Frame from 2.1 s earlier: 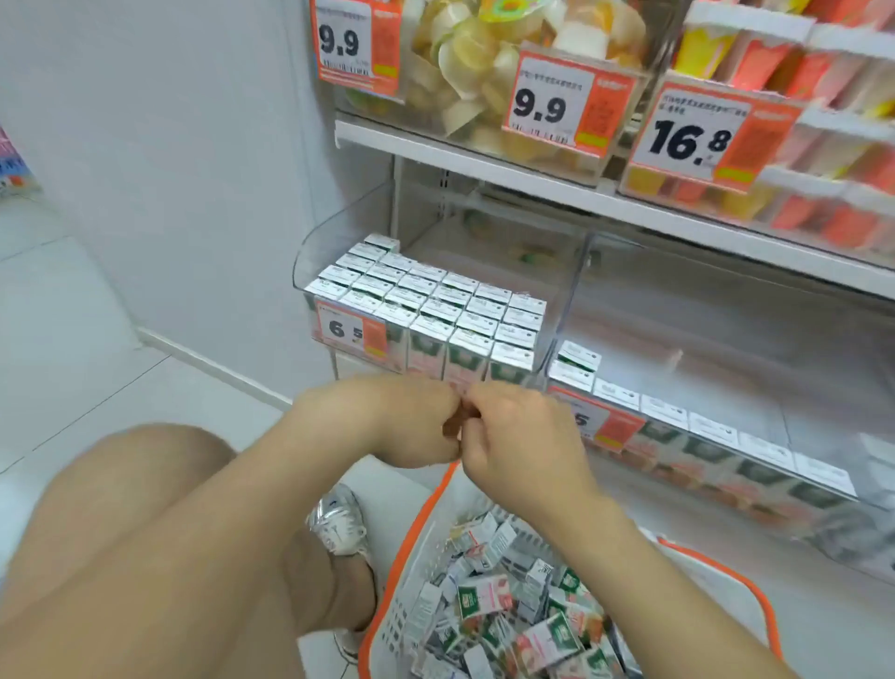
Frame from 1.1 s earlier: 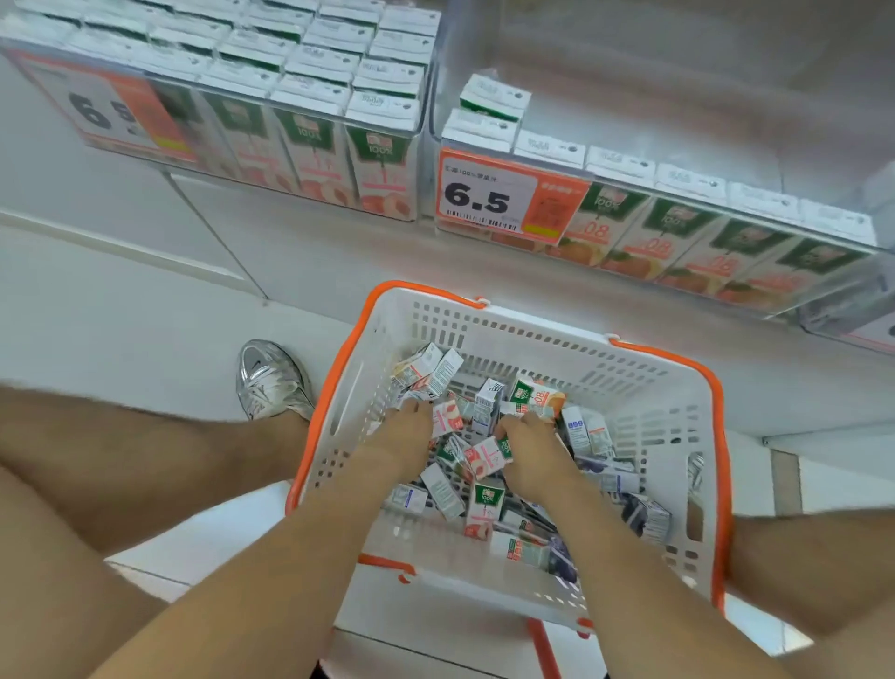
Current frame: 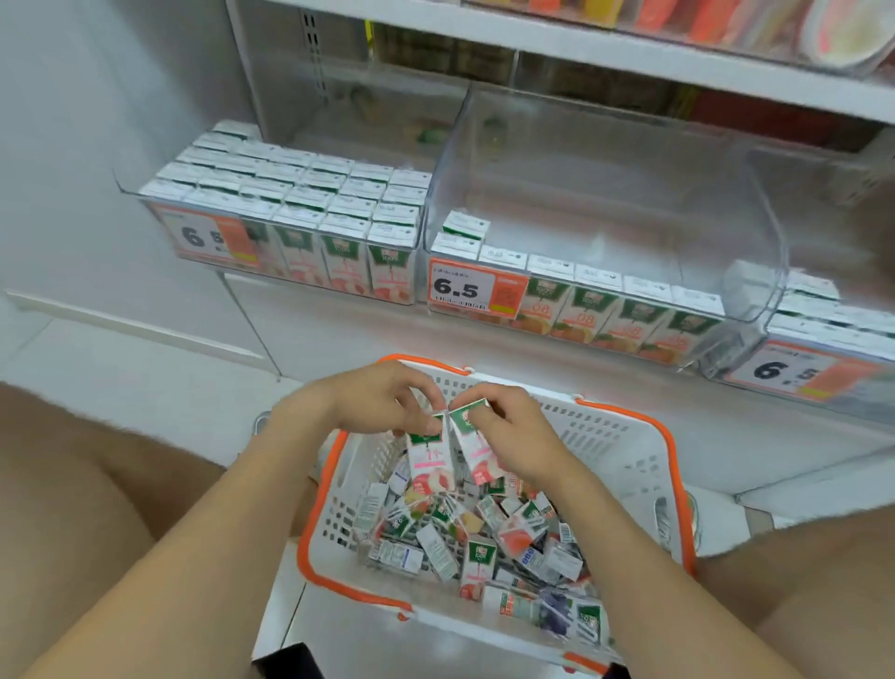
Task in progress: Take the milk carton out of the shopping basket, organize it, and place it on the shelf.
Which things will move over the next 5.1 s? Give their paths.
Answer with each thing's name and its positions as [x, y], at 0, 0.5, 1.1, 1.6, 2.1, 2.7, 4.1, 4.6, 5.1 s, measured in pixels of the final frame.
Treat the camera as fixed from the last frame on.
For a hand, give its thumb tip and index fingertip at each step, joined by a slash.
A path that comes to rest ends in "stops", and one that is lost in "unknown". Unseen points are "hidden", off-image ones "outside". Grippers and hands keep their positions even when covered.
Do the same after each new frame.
pink peach drink carton: [429, 456] [314, 246] [271, 111] [280, 144] [273, 139] stops
pink peach drink carton: [475, 441] [354, 270] [304, 99] [299, 145] [310, 148] stops
pink peach drink carton: hidden hidden hidden hidden hidden hidden [435, 390] [438, 380] [499, 254]
purple grape drink carton: hidden hidden hidden hidden hidden hidden [493, 410] [512, 387] [625, 300]
left hand: [442, 428]/[444, 412] [321, 220]/[328, 198] [252, 114]/[267, 79] [234, 153]/[276, 129] [327, 303]/[313, 300] [379, 493]/[389, 488] [436, 364]/[441, 383] [454, 328]/[467, 376] [518, 290]/[497, 227]
right hand: [478, 409]/[453, 408] [376, 250]/[379, 183] [322, 113]/[311, 79] [311, 149]/[316, 158] [334, 256]/[343, 280] [506, 474]/[503, 472] [505, 392]/[492, 393] [484, 386]/[486, 374] [625, 270]/[613, 288]

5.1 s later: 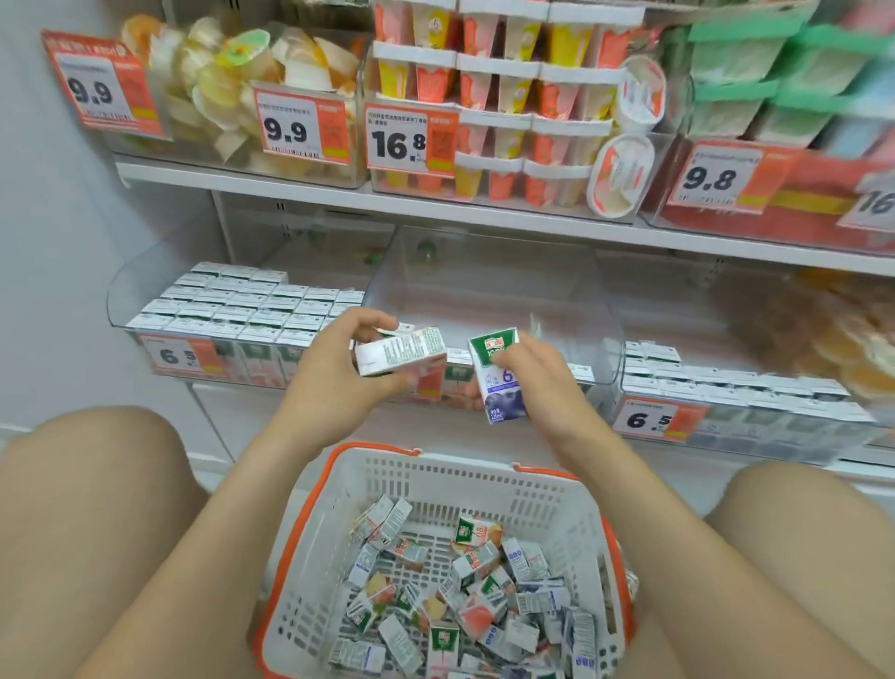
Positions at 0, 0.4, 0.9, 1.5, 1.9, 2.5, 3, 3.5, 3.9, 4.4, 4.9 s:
pink peach drink carton: [400, 351] [522, 346] [661, 321] [658, 347] [583, 342] [391, 285] [294, 256] [291, 279] stops
purple grape drink carton: [499, 375] [574, 348] [718, 308] hidden hidden hidden hidden hidden hidden hidden hidden
left hand: [418, 375]/[398, 333] [530, 344]/[524, 308] [668, 312]/[669, 285] [667, 321]/[664, 304] [593, 317]/[579, 307] [326, 258]/[330, 260] [287, 322]/[267, 294] [288, 323]/[269, 295] [304, 321]/[301, 325] [348, 512]/[350, 524] [344, 621]/[350, 619]
right hand: [495, 354]/[490, 367] [559, 325]/[558, 331] [721, 303]/[721, 278] [705, 333]/[707, 356] [614, 304]/[596, 311] [383, 293]/[402, 263] [303, 265]/[307, 239] [292, 276]/[304, 265] [330, 338]/[321, 351] [434, 508]/[419, 517] [416, 607]/[412, 595]

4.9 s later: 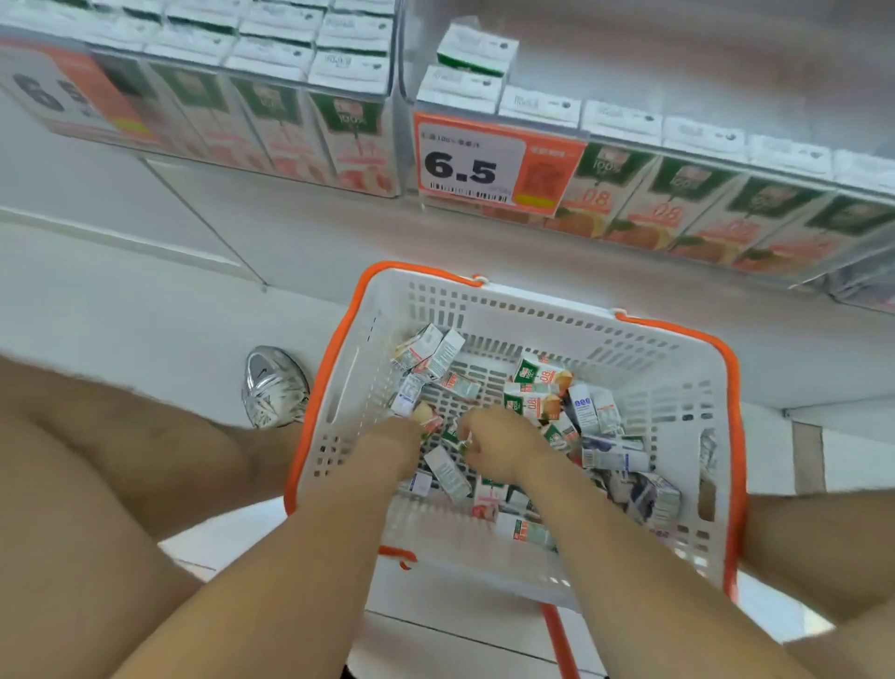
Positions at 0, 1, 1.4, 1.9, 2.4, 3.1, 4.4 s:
pink peach drink carton: hidden [487, 436] [542, 391] [524, 235] outside hidden outside
purple grape drink carton: hidden [450, 440] [468, 384] [376, 243] outside outside outside
left hand: [391, 455]/[397, 449] [438, 437]/[429, 433] [458, 363]/[445, 338] [406, 160]/[402, 159] outside outside outside/[762, 28]
right hand: [471, 452]/[466, 437] [497, 435]/[493, 404] [544, 357]/[528, 347] [526, 188]/[523, 83] outside outside outside

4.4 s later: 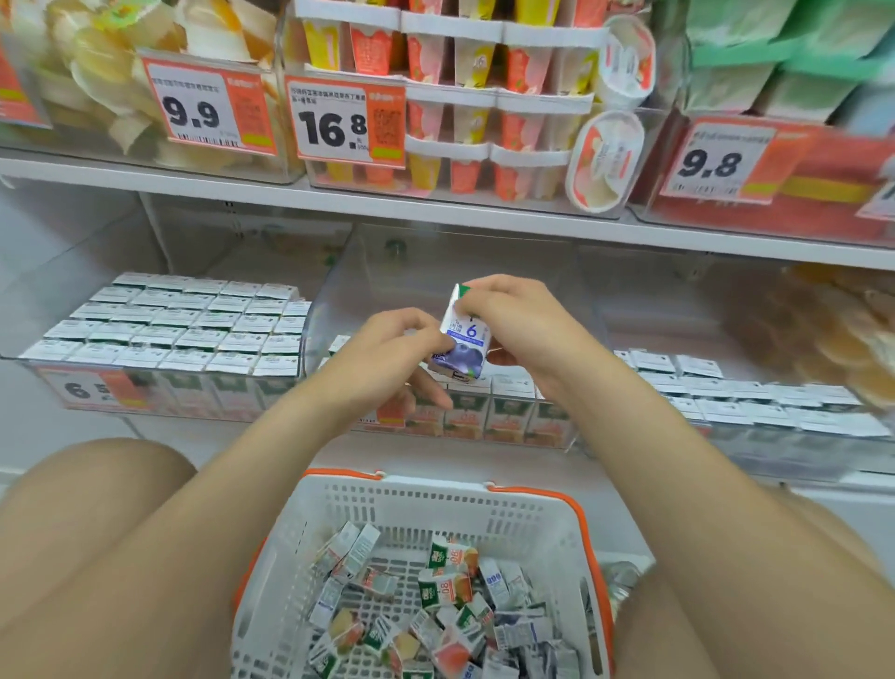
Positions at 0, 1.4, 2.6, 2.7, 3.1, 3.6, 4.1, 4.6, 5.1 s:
purple grape drink carton: [463, 336] [728, 371] stops
pink peach drink carton: [457, 645] [457, 645] [457, 645] [457, 645] [457, 645] [457, 645] [474, 630] [456, 595] [452, 499]
purple grape drink carton: hidden hidden hidden hidden hidden hidden [540, 610] [507, 543] [508, 537]
left hand: [444, 341]/[451, 350] [690, 408]/[630, 360] [702, 438]/[631, 382] [713, 437]/[658, 368] [499, 515]/[504, 521] [472, 651]/[459, 647] [472, 665]/[448, 628] [459, 582]/[460, 588] [461, 535]/[457, 515]
right hand: [464, 306]/[450, 302] [739, 354]/[718, 370] [783, 352]/[772, 359] [776, 365]/[759, 370] [560, 563]/[582, 575] [568, 635]/[558, 633] [584, 665]/[560, 637] [508, 548]/[516, 518] [504, 498]/[513, 526]

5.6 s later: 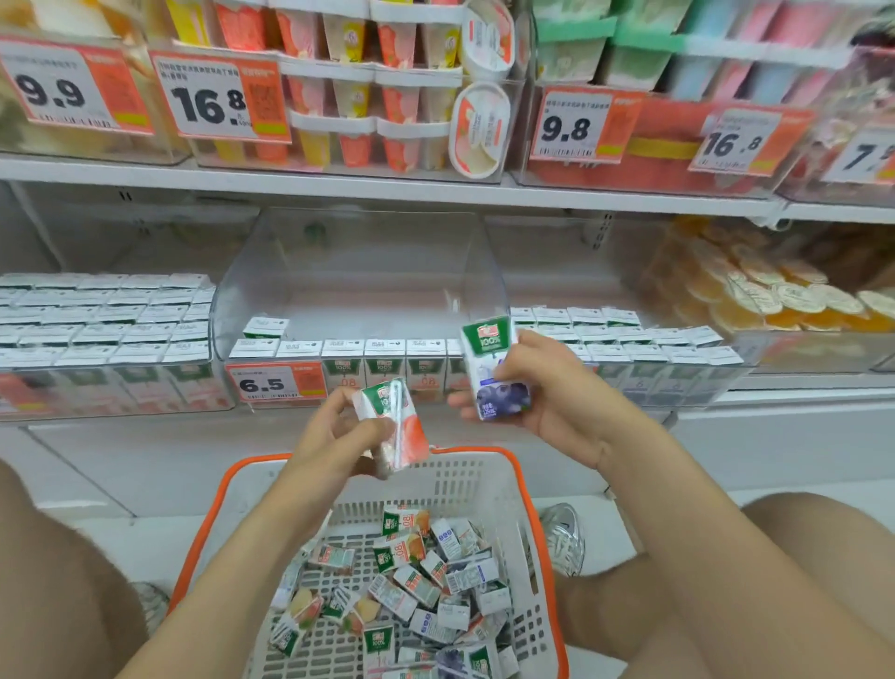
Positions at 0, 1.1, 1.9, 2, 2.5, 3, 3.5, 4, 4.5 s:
pink peach drink carton: [392, 424] [570, 302] [419, 302] [378, 301] [154, 247] [196, 278] [212, 280] stops
orange drink carton: [295, 622] [295, 622] [295, 622] [295, 622] [295, 622] [295, 622] [295, 622] [295, 622] [304, 603]
left hand: [399, 426]/[383, 414] [609, 326]/[572, 291] [400, 306]/[406, 273] [361, 304]/[365, 268] [159, 305]/[143, 274] [163, 348]/[149, 305] [167, 355]/[145, 334] [257, 536]/[278, 534] [291, 612]/[278, 595]
right hand: [492, 377]/[481, 363] [654, 308]/[647, 323] [423, 281]/[419, 251] [378, 289]/[377, 250] [194, 274]/[160, 229] [208, 262]/[196, 266] [181, 328]/[174, 324] [378, 523]/[375, 531] [425, 560]/[400, 533]

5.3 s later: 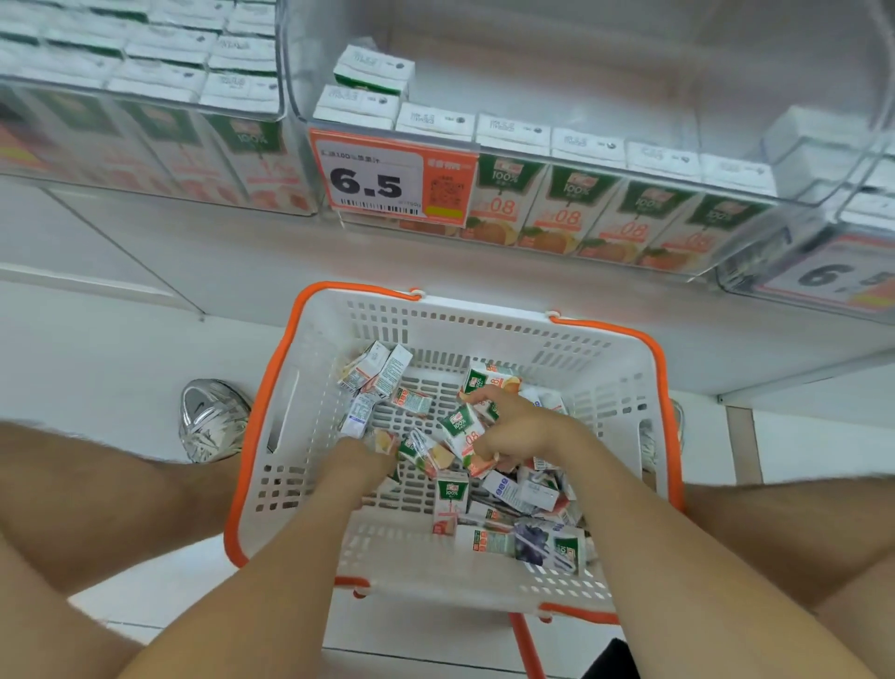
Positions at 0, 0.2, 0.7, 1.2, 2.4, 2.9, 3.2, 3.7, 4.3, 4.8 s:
orange drink carton: [382, 451] [395, 437] [419, 357] [438, 168] [443, 92] [367, 62] [397, 77] [442, 98] stops
orange drink carton: [468, 438] [484, 413] [488, 337] [559, 165] [511, 112] stops
left hand: [398, 459]/[374, 471] [395, 453]/[371, 422] [447, 324]/[446, 281] [420, 167]/[452, 59] [297, 15]/outside [280, 15]/outside [275, 2]/outside [323, 83]/outside [445, 426]/[462, 408] [420, 494]/[454, 470]
right hand: [484, 451]/[466, 402] [487, 420]/[487, 379] [497, 320]/[475, 282] [576, 134]/[566, 27] [522, 44]/[553, 109] [376, 28]/[416, 59] [368, 41]/[402, 71] [535, 27]/[524, 68] [589, 432]/[588, 450] [604, 456]/[568, 434]

